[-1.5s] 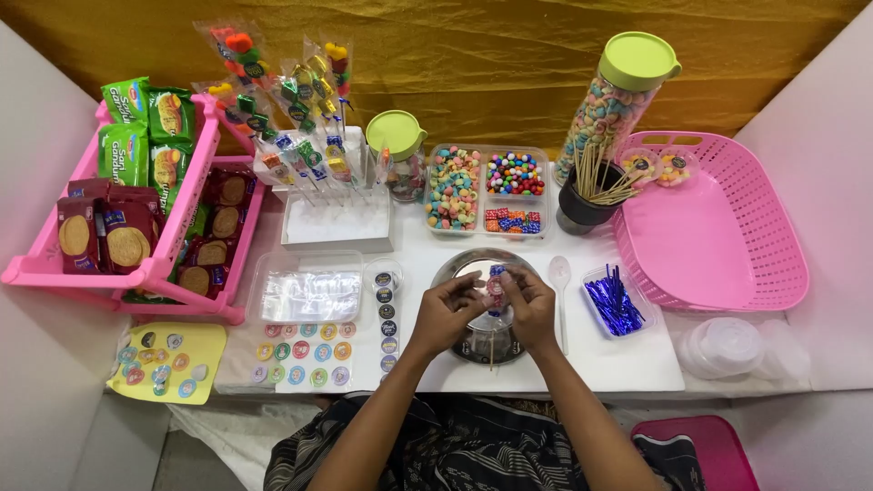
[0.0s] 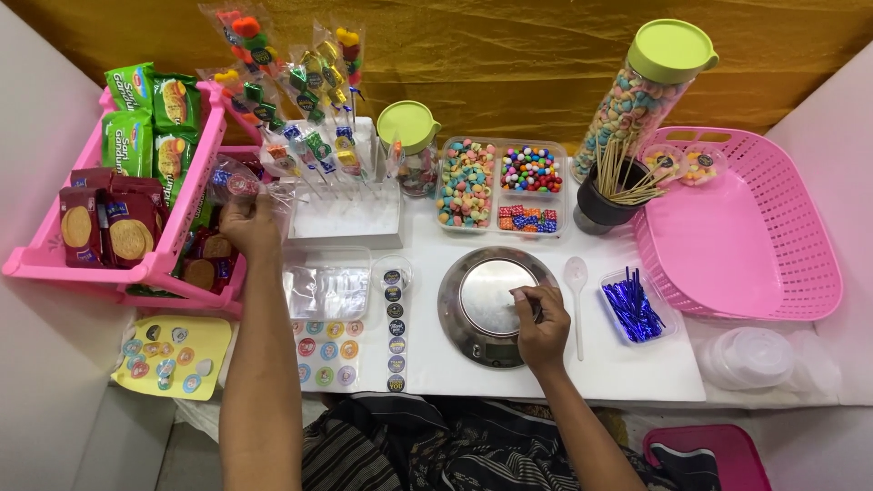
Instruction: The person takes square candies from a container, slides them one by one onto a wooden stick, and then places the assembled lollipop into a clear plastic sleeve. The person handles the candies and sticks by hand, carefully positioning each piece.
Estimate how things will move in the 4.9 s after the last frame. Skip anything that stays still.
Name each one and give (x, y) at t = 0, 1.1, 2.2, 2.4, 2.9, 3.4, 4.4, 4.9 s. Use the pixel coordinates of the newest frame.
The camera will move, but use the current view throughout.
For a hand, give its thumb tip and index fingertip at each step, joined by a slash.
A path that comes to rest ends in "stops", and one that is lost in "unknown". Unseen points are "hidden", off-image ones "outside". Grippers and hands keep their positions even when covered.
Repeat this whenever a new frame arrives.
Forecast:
plastic-wrapped candy lollipop: (241, 184) (260, 174) (264, 163) (255, 173) (258, 174) (262, 169) stops
left hand: (271, 188)/(261, 188) (281, 185)/(277, 180) (291, 177)/(285, 171) (285, 177)/(274, 172) (258, 163)/(257, 162) (269, 159)/(272, 158) (271, 157)/(250, 143) (270, 158)/(245, 144)

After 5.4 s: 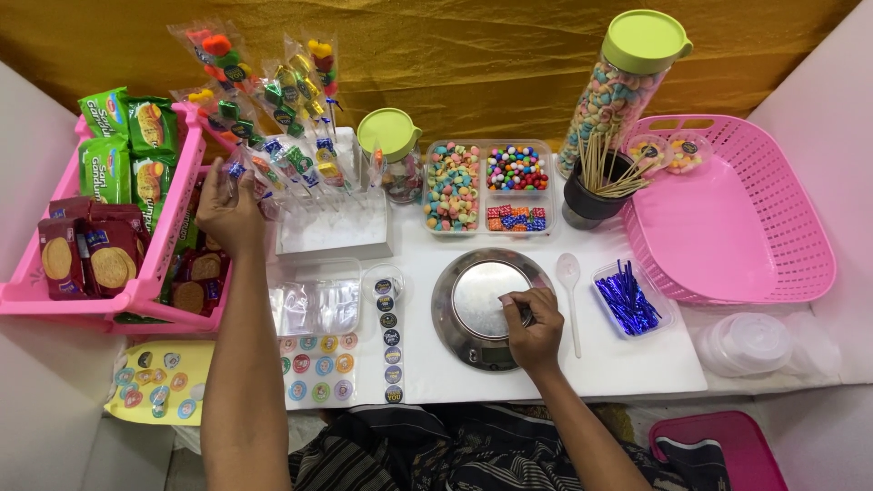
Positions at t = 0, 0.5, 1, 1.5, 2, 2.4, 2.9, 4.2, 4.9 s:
plastic-wrapped candy lollipop: (247, 179) (247, 178) (248, 175) (245, 173) (245, 175) (245, 176) (245, 196) (254, 187) (248, 196)
left hand: (251, 171)/(220, 158) (248, 171)/(225, 163) (250, 169)/(233, 163) (243, 165)/(229, 161) (245, 165)/(228, 161) (247, 168)/(228, 161) (280, 214)/(265, 203) (279, 205)/(278, 216) (285, 208)/(258, 207)

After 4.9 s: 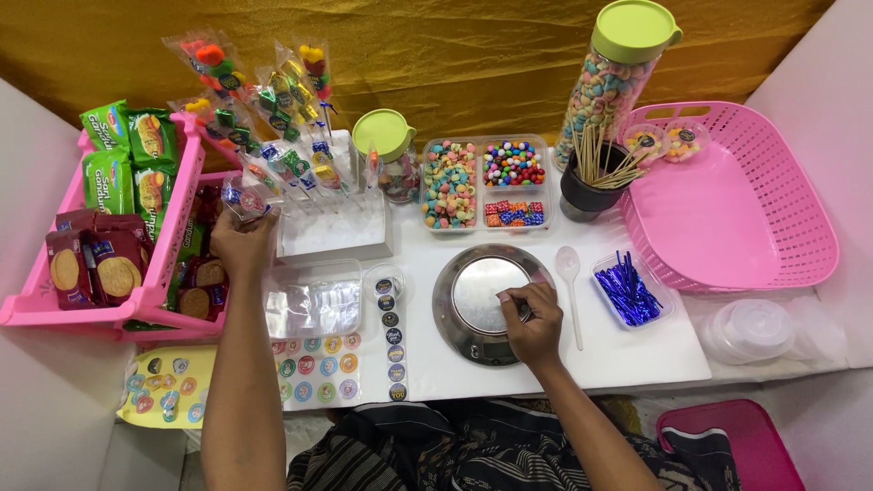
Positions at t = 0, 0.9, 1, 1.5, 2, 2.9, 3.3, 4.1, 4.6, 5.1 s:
plastic-wrapped candy lollipop: (247, 202) (249, 189) (249, 193) (252, 191) (266, 187) (261, 188) (258, 190) (257, 201) (250, 178) (254, 175)
left hand: (284, 213)/(257, 212) (287, 220)/(278, 214) (288, 234)/(277, 222) (282, 217)/(269, 203) (284, 211)/(284, 204) (284, 213)/(284, 206) (289, 223)/(273, 216) (274, 219)/(253, 204) (271, 193)/(255, 193) (275, 185)/(257, 183)

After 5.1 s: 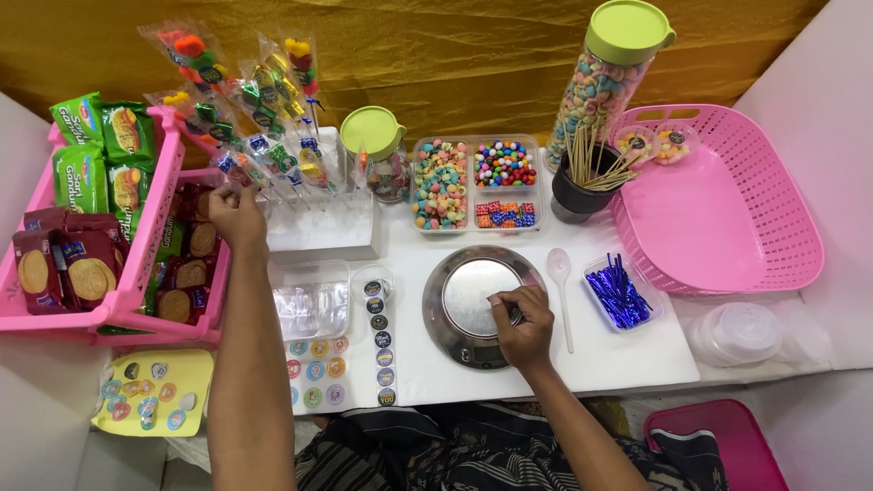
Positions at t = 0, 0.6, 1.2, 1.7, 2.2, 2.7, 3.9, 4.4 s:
wooden stick: hidden hidden hidden hidden hidden hidden (599, 157) (719, 118)
left hand: (260, 184)/(241, 182) (251, 182)/(240, 179) (255, 182)/(227, 173) (251, 202)/(218, 184) (414, 338)/(411, 321) (498, 381)/(496, 356) (507, 380)/(510, 374) (501, 368)/(507, 360)
right hand: (493, 296)/(492, 302) (494, 296)/(491, 301) (493, 297)/(491, 300) (493, 298)/(491, 301) (494, 301)/(494, 306) (538, 265)/(538, 258) (600, 136)/(611, 140) (732, 109)/(726, 116)

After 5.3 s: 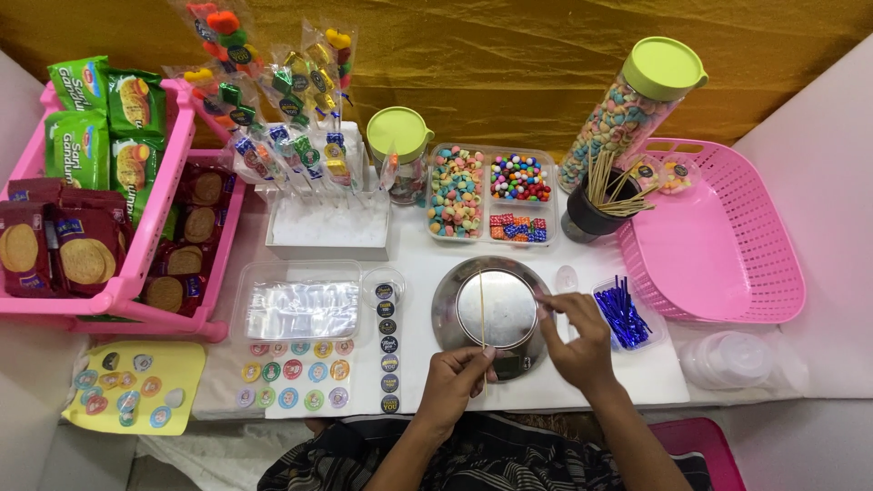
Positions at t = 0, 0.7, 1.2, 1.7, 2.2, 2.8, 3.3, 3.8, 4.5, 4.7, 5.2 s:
wooden stick: (483, 325) (489, 324) (492, 332) (506, 348) (520, 361) (523, 362) (523, 363) (524, 364) (515, 357) (512, 350) (511, 346)
red square candy: hidden hidden hidden (538, 296) (535, 298) (536, 297) (536, 301) (540, 299) (530, 291) (526, 285) (522, 282)
left hand: (493, 348)/(508, 356) (498, 349)/(508, 362) (501, 352)/(512, 362) (515, 367)/(518, 387) (527, 387)/(525, 404) (529, 389)/(529, 406) (530, 391)/(530, 409) (530, 392)/(529, 412) (524, 382)/(526, 389) (520, 375)/(523, 385) (519, 374)/(522, 385)
right hand: (541, 313)/(537, 297) (509, 216)/(517, 217) (510, 216)/(519, 220) (539, 297)/(530, 288) (538, 304)/(533, 291) (540, 304)/(533, 290) (539, 305)/(532, 291) (539, 304)/(538, 281) (527, 296)/(523, 284) (523, 289)/(519, 278) (521, 288)/(516, 276)

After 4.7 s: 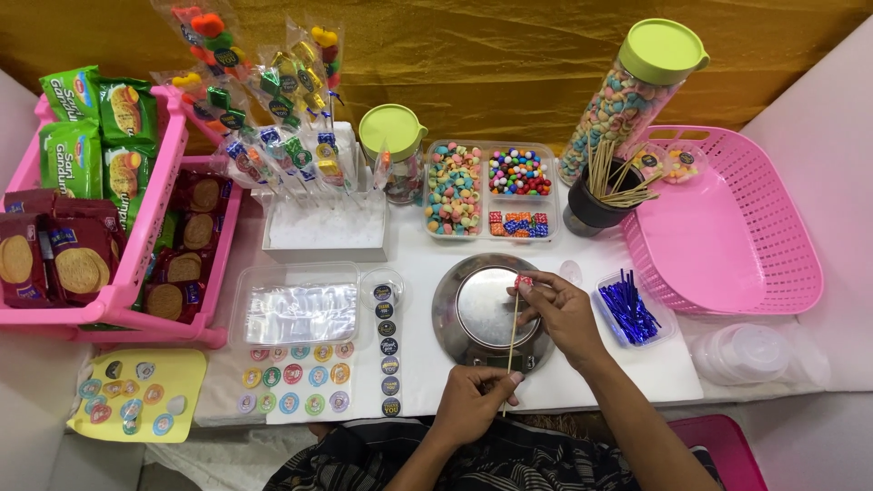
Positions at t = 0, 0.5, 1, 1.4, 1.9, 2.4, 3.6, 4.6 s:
wooden stick: (511, 349) (510, 345) (510, 346) (507, 347) (503, 346) (500, 348) (483, 368) (480, 364)
red square candy: (524, 282) (520, 279) (519, 282) (514, 287) (508, 291) (501, 302) (484, 336) (469, 333)
left hand: (520, 375)/(524, 385) (519, 373)/(523, 385) (518, 371)/(523, 382) (516, 368)/(518, 387) (512, 366)/(519, 375) (509, 364)/(517, 368) (479, 337)/(486, 328) (467, 331)/(474, 329)
right hand: (521, 286)/(517, 276) (519, 286)/(514, 273) (518, 287)/(512, 276) (512, 293)/(507, 282) (509, 302)/(507, 277) (502, 313)/(501, 297) (488, 345)/(476, 328) (479, 366)/(478, 364)

